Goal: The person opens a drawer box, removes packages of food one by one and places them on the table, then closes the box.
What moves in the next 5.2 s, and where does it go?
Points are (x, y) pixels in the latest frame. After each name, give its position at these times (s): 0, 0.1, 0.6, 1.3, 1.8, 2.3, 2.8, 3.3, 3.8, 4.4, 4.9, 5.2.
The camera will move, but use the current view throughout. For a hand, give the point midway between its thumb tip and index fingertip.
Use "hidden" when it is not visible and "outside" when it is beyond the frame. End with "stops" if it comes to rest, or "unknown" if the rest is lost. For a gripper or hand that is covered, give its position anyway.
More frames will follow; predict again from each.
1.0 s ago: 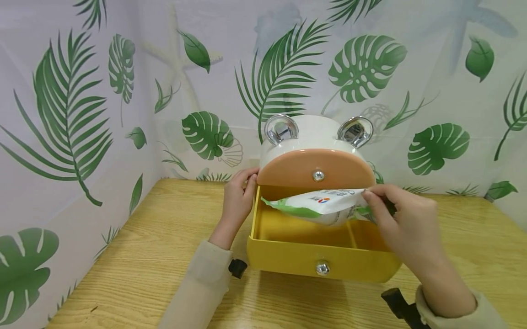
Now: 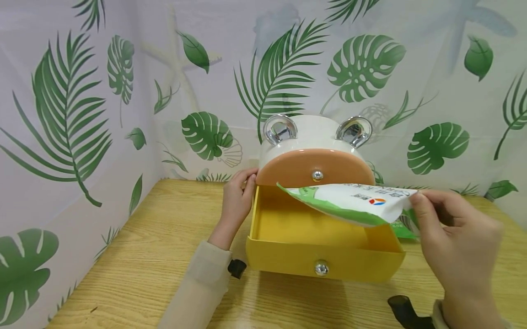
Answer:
white and green corn starch bag: (354, 203) (358, 202) (379, 200) (430, 198) (442, 194) (443, 193) (441, 196) (441, 203) (443, 209) (445, 215) (449, 222) (449, 227)
right hand: (410, 193) (414, 192) (440, 192) (490, 194) (501, 192) (501, 192) (494, 194) (483, 199) (479, 203) (477, 208) (476, 215) (475, 219)

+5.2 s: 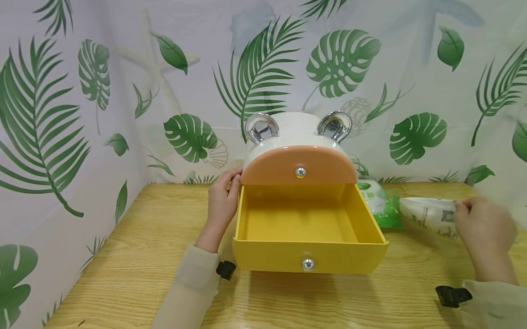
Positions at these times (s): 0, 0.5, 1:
right hand: (454, 205) (454, 208) (446, 213)

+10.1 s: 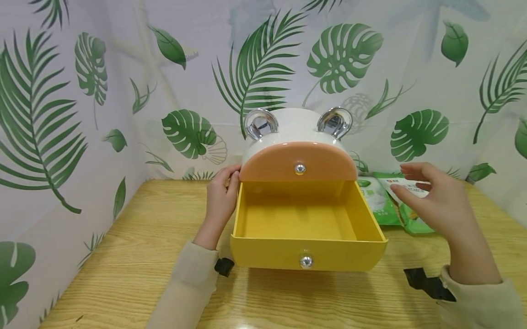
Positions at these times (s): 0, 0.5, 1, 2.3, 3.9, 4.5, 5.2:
right hand: (393, 176) (379, 191) (349, 222) (310, 261) (307, 256) (307, 258) (305, 248)

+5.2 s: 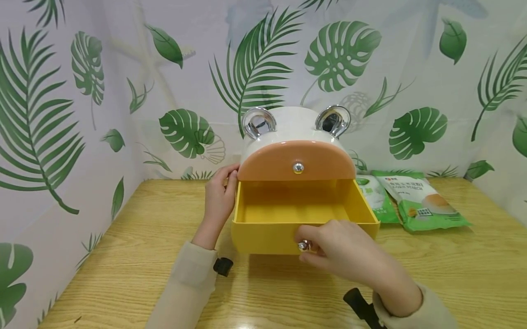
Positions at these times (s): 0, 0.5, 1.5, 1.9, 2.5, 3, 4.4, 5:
yellow drawer: (302, 220) (300, 213) (298, 203) (297, 198) stops
right hand: (303, 247) (301, 232) (299, 215) (298, 210) (297, 207) unknown

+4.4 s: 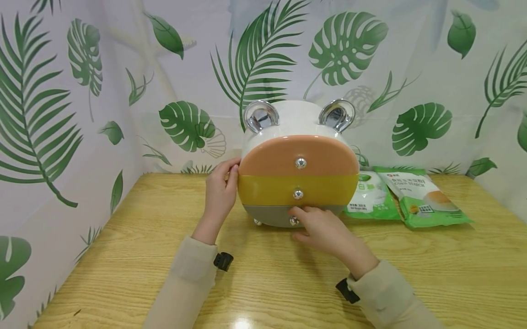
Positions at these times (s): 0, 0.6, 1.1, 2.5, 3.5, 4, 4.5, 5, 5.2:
gray-green drawer: (291, 216) (291, 216) (291, 215) (292, 220) (294, 231) (296, 232) (297, 238) (297, 242) (299, 243)
right hand: (297, 222) (296, 223) (298, 219) (297, 221) (299, 241) (301, 248) (302, 258) (302, 266) (301, 270)

